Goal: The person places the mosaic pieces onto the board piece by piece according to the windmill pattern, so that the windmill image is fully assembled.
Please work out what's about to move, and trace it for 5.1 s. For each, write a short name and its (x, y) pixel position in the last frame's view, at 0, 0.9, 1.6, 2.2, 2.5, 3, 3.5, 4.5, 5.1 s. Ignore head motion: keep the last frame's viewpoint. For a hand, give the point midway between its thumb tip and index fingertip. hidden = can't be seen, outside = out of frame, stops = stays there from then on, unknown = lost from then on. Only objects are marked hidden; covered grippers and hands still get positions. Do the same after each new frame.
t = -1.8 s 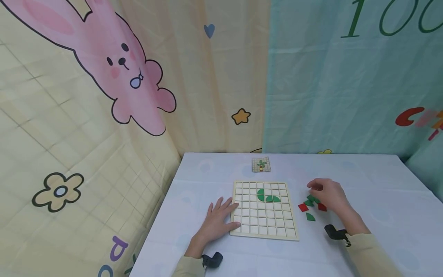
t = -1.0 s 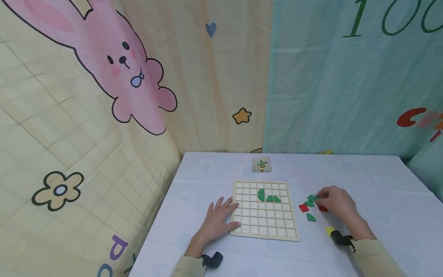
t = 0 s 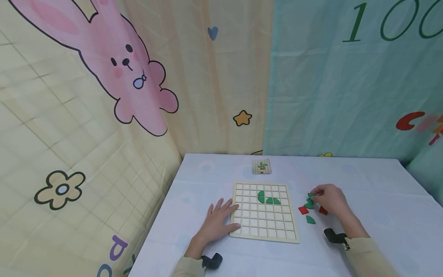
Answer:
green quarter-circle mosaic piece: (311, 195) (273, 194) (263, 198) (261, 199) (258, 200) (254, 202) (253, 205) (261, 196) (261, 205)
right hand: (312, 198) (272, 195) (262, 199) (259, 200) (257, 201) (253, 203) (251, 205) (260, 193) (258, 204)

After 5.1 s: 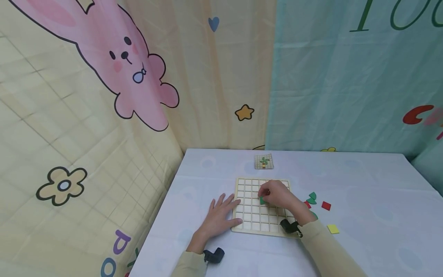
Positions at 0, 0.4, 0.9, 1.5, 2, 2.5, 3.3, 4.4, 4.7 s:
green quarter-circle mosaic piece: (313, 195) (313, 195) (313, 195) (313, 195) (313, 195) (313, 196) (310, 192) (300, 190) (296, 187)
right hand: (260, 199) (259, 200) (270, 191) (296, 187) (308, 191) (311, 195) (308, 196) (297, 191) (293, 187)

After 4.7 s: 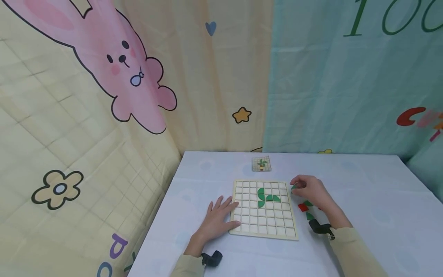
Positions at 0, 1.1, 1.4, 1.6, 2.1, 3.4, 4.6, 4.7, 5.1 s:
green quarter-circle mosaic piece: (293, 189) (269, 192) (260, 194) (258, 196) (253, 200) stops
right hand: (291, 189) (267, 192) (261, 194) (256, 197) (251, 200) (252, 206) (272, 194) (277, 194) (290, 194)

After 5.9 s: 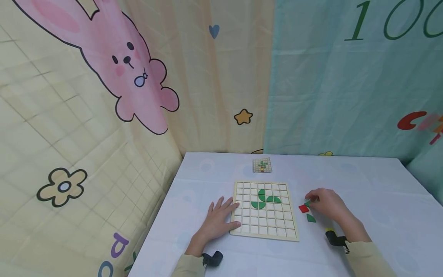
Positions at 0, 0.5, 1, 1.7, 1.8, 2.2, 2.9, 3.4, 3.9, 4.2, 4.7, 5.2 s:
green quarter-circle mosaic piece: (308, 203) (308, 203) (309, 204) (308, 200) (307, 200) (306, 197) (302, 199) (296, 201) (290, 200) (285, 201) (275, 203) (269, 204)
right hand: (308, 205) (309, 206) (310, 207) (308, 203) (307, 202) (304, 199) (302, 199) (297, 201) (289, 199) (284, 200) (276, 203) (270, 205)

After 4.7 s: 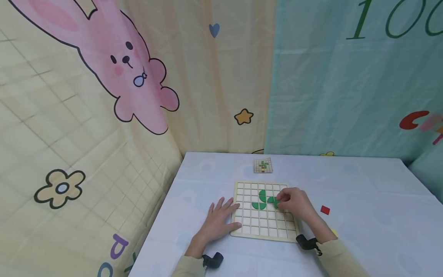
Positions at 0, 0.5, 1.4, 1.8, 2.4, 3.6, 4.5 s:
right hand: (277, 204) (271, 206) (270, 208) (271, 206) (281, 202) (305, 214) (308, 222)

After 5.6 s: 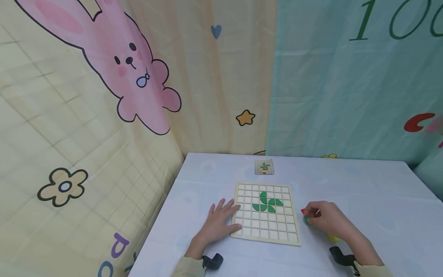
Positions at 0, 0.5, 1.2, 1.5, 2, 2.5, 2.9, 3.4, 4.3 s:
green quarter-circle mosaic piece: (306, 219) (300, 212) (289, 212) (283, 213) (276, 215) (272, 216) stops
right hand: (306, 221) (298, 213) (287, 212) (281, 212) (275, 214) (271, 215) (270, 215) (270, 215) (282, 209)

